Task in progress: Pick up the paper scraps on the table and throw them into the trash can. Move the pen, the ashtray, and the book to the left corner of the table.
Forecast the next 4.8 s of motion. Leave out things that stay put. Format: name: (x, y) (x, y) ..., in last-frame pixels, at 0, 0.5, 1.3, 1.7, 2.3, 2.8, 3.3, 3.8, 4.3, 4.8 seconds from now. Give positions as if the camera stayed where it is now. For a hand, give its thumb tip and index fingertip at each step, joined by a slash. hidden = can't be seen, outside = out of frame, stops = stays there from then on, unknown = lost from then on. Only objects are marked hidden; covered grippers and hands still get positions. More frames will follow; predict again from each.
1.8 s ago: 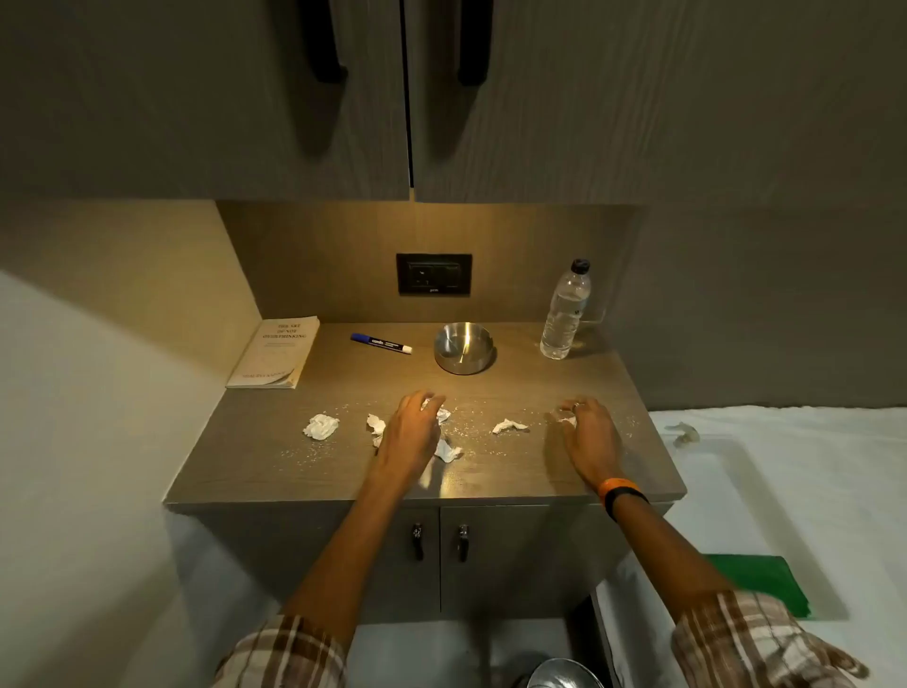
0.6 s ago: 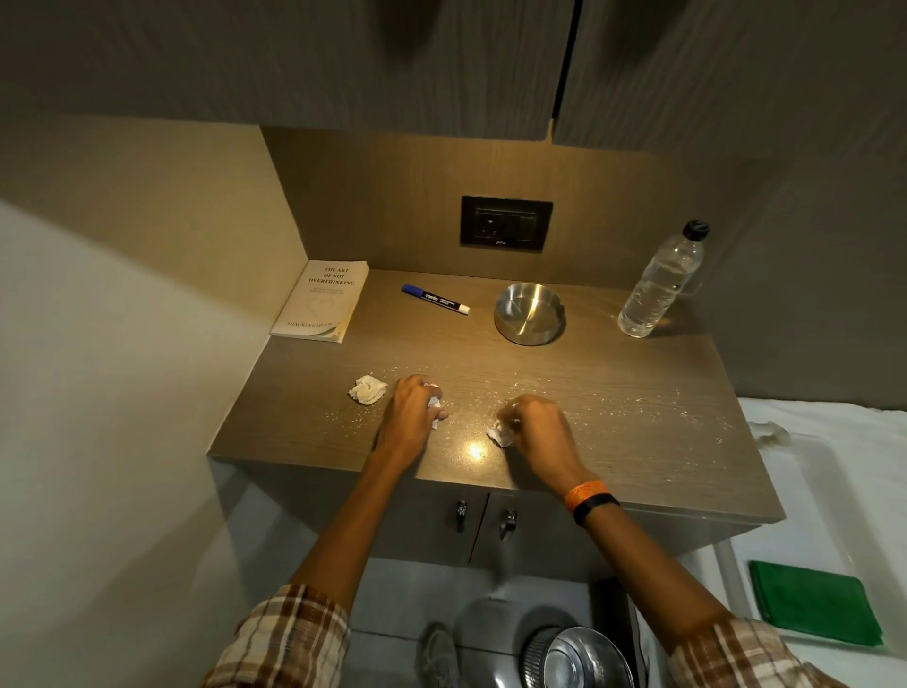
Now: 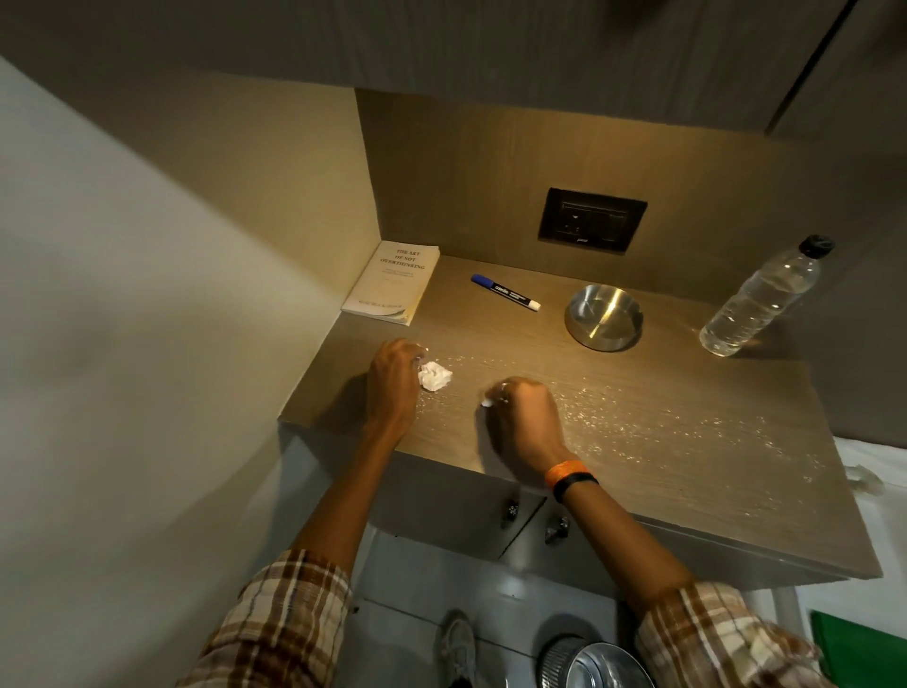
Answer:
crumpled white paper scrap: hidden hidden (619, 654) outside hidden hidden hidden hidden hidden hidden
marker pen with blue cap: (506, 292) (506, 292) (506, 292) (506, 292) (506, 292) (506, 292) (506, 292) (512, 301) (375, 269) (367, 273)
round steel ashtray: (602, 318) (602, 318) (602, 318) (602, 318) (602, 318) (602, 318) (602, 318) (590, 315) (443, 288) (409, 266)
left hand: (418, 360)/(418, 346) (393, 372)/(396, 359) (625, 659)/(629, 662) outside outside/(634, 659) (604, 493)/(590, 429) (523, 325)/(534, 292) (504, 310)/(513, 294) (369, 293)/(368, 263) (373, 296)/(365, 278)
right hand: (500, 410)/(492, 413) (430, 377)/(427, 372) (659, 685)/(654, 685) outside outside/(687, 686) (636, 495)/(673, 449) (614, 341)/(628, 332) (620, 332)/(616, 334) (464, 296)/(461, 293) (411, 280)/(424, 280)

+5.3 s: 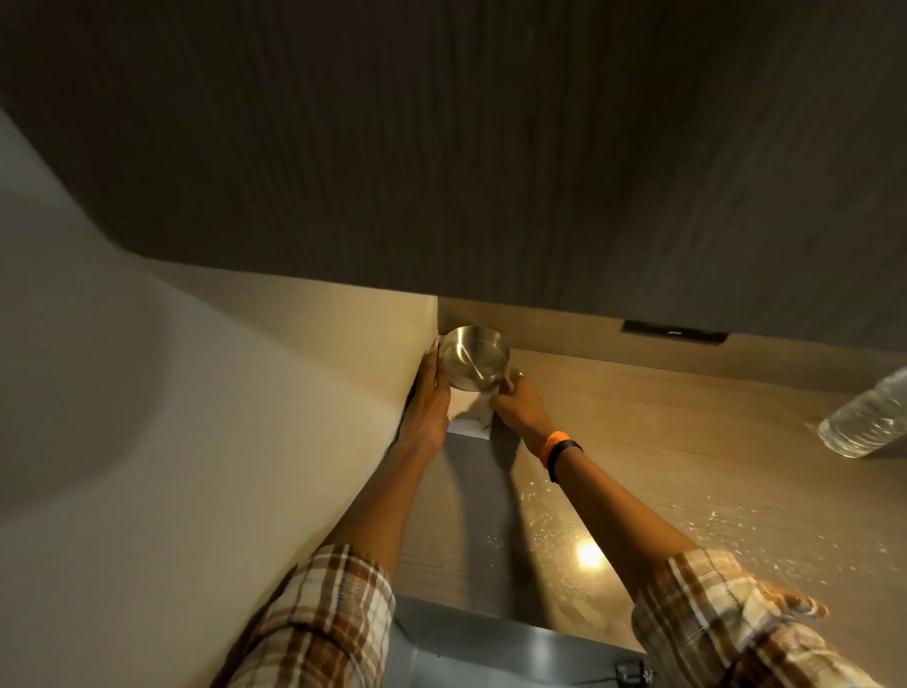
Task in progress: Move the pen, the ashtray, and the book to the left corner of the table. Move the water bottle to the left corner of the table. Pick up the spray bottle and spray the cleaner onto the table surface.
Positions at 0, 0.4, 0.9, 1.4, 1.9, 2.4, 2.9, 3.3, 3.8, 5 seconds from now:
clear water bottle with black cap: (870, 417) (870, 417) (870, 417) (835, 391) (591, 349) (550, 346) stops
left hand: (458, 397)/(440, 353) (590, 448)/(564, 391) (871, 468)/(850, 397) (835, 439)/(821, 368) (586, 395)/(574, 328) (545, 379)/(530, 322) (715, 492)/(693, 439) outside outside (850, 610)/(775, 524)
right hand: (493, 402)/(497, 392) (606, 448)/(636, 399) outside (836, 412)/(847, 387) (589, 372)/(606, 347) (547, 362)/(565, 344) (723, 486)/(754, 442) outside outside outside

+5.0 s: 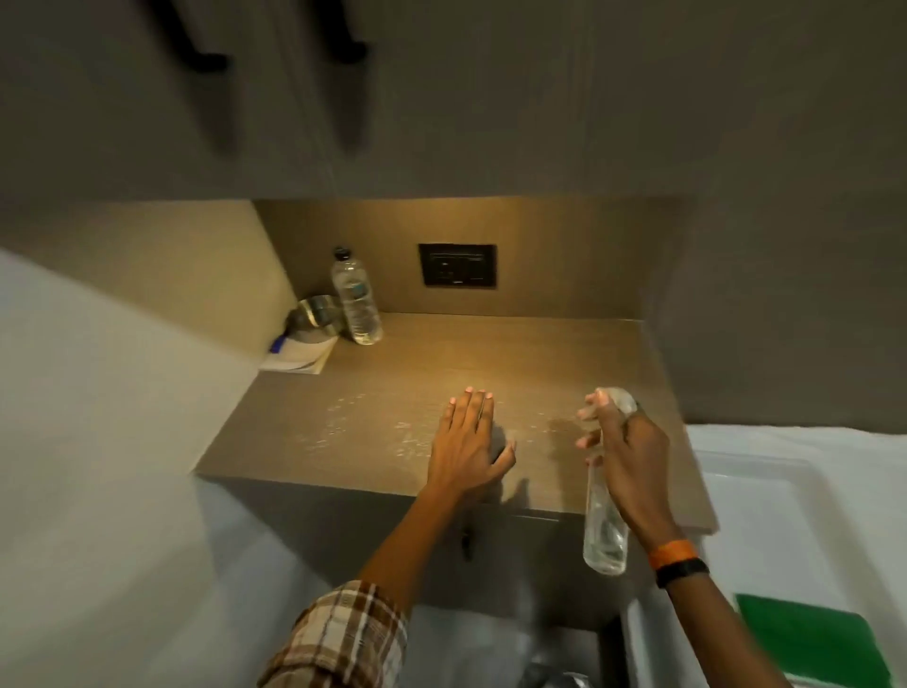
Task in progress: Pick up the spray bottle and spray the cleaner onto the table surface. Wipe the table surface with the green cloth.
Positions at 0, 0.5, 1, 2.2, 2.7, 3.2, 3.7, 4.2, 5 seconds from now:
clear spray bottle: (608, 489) (404, 456) (391, 499) (581, 550) (743, 503) (766, 505) (714, 460) (722, 465) (722, 465)
left hand: (500, 441)/(473, 396) (255, 449)/(240, 416) (260, 449)/(248, 414) (488, 479)/(468, 427) (629, 476)/(594, 421) (676, 416)/(645, 377) (662, 397)/(633, 363) (718, 420)/(699, 382) (767, 617)/(757, 595)
right hand: (594, 396)/(574, 406) (392, 370)/(385, 403) (359, 413)/(371, 449) (552, 447)/(558, 488) (699, 407)/(700, 443) (766, 459)/(782, 485) (726, 447)/(732, 448) (742, 471)/(770, 446) (835, 639)/(868, 629)

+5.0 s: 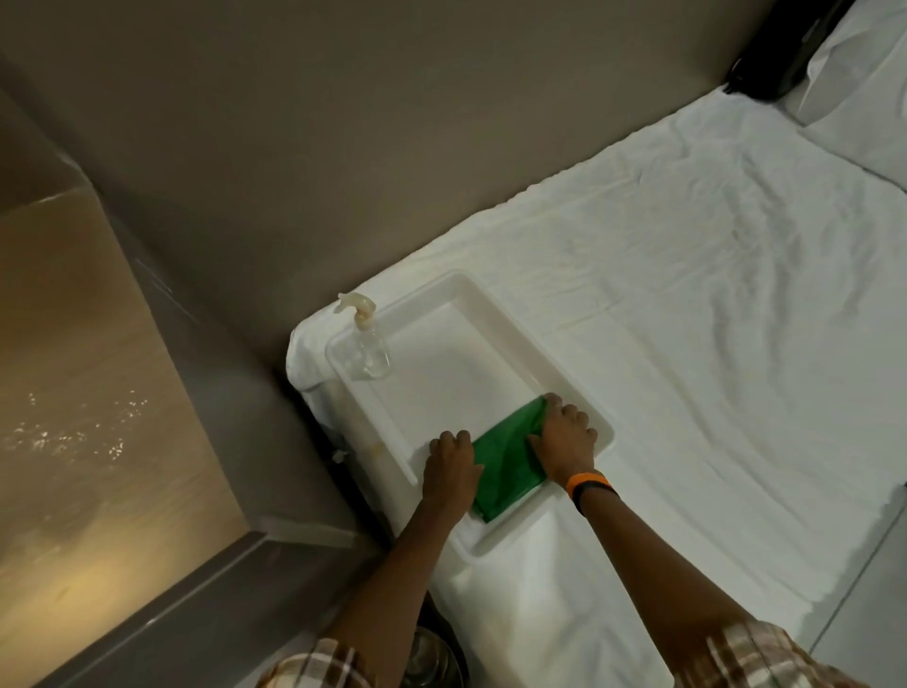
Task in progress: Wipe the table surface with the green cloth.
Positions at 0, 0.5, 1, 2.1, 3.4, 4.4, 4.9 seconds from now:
folded green cloth: (510, 457) (504, 397) outside outside outside outside outside
left hand: (479, 464)/(466, 446) (441, 384)/(443, 382) outside outside outside outside unknown
right hand: (535, 436)/(553, 403) (547, 375)/(545, 383) (85, 356)/(146, 291) outside outside outside outside

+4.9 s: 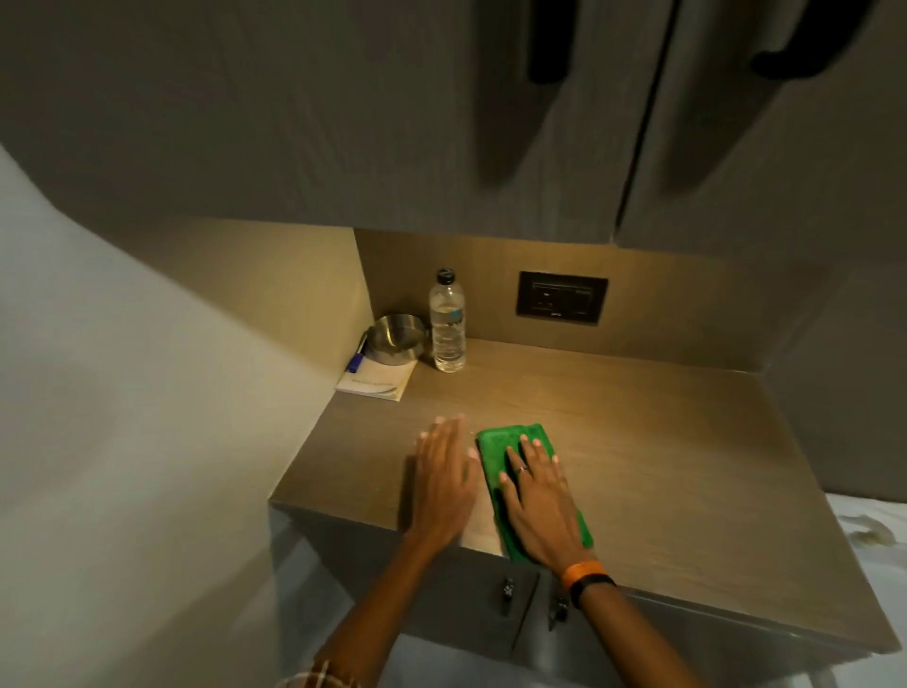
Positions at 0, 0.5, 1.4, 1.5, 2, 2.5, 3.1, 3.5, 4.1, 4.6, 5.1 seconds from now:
folded green cloth: (533, 491) (528, 396) (489, 482) (509, 482) (406, 480) (407, 471) (341, 501) (346, 506) (530, 555) (693, 615) (806, 673)
left hand: (471, 453)/(460, 419) (356, 429)/(352, 405) (351, 432)/(351, 404) (353, 431)/(351, 404) (372, 435)/(367, 400) (433, 461)/(421, 421) (377, 470)/(332, 459) (348, 426)/(332, 410) (418, 460)/(411, 429) (531, 501)/(523, 460) (741, 579)/(749, 551)
right hand: (506, 474)/(514, 442) (505, 386)/(520, 363) (477, 486)/(467, 450) (490, 484)/(491, 447) (408, 460)/(422, 425) (522, 456)/(553, 432) (509, 467)/(531, 442) (310, 532)/(317, 486) (536, 584)/(490, 544) (672, 576)/(655, 554) (850, 617)/(789, 605)

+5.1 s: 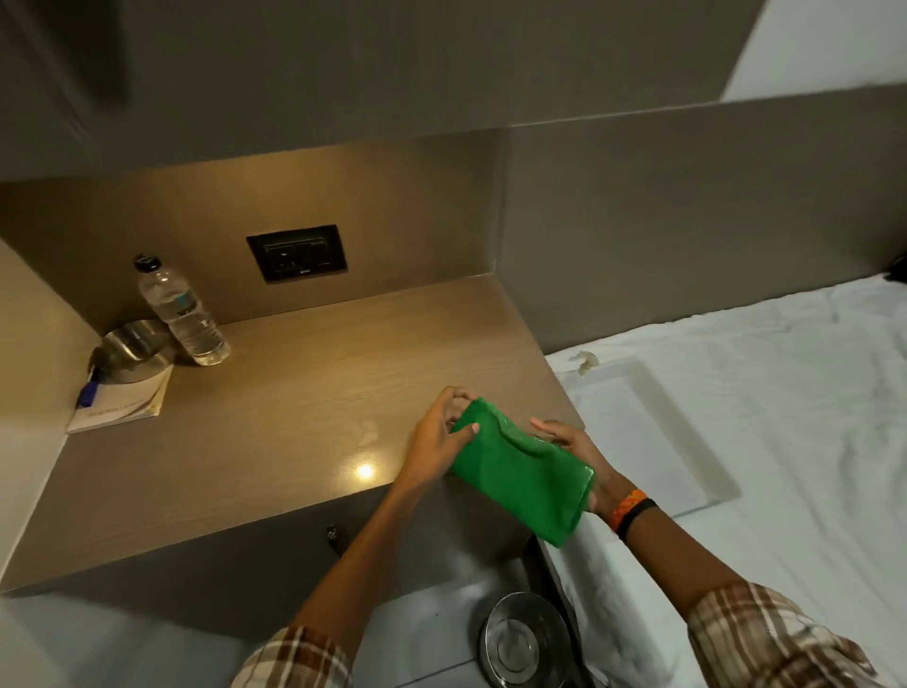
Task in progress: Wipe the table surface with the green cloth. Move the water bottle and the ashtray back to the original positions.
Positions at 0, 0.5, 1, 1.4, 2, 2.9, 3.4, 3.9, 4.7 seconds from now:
clear water bottle with black cap: (184, 314) (184, 314) (184, 314) (184, 314) (184, 314) (184, 314) (212, 322) (404, 293) (461, 270)
folded green cloth: (520, 470) (681, 433) (674, 487) (672, 491) (672, 491) hidden hidden hidden hidden
left hand: (480, 428)/(480, 406) (645, 422)/(650, 406) (644, 496)/(639, 477) (660, 480)/(643, 440) (532, 367)/(496, 323) (163, 367)/(135, 332) (213, 337)/(193, 306) (405, 313)/(391, 281) (462, 291)/(442, 258)
right hand: (537, 419)/(513, 431) (705, 426)/(699, 426) (699, 469)/(688, 457) (665, 468)/(685, 439) (535, 365)/(557, 317) (173, 345)/(207, 308) (213, 328)/(234, 314) (405, 306)/(413, 276) (470, 282)/(473, 274)

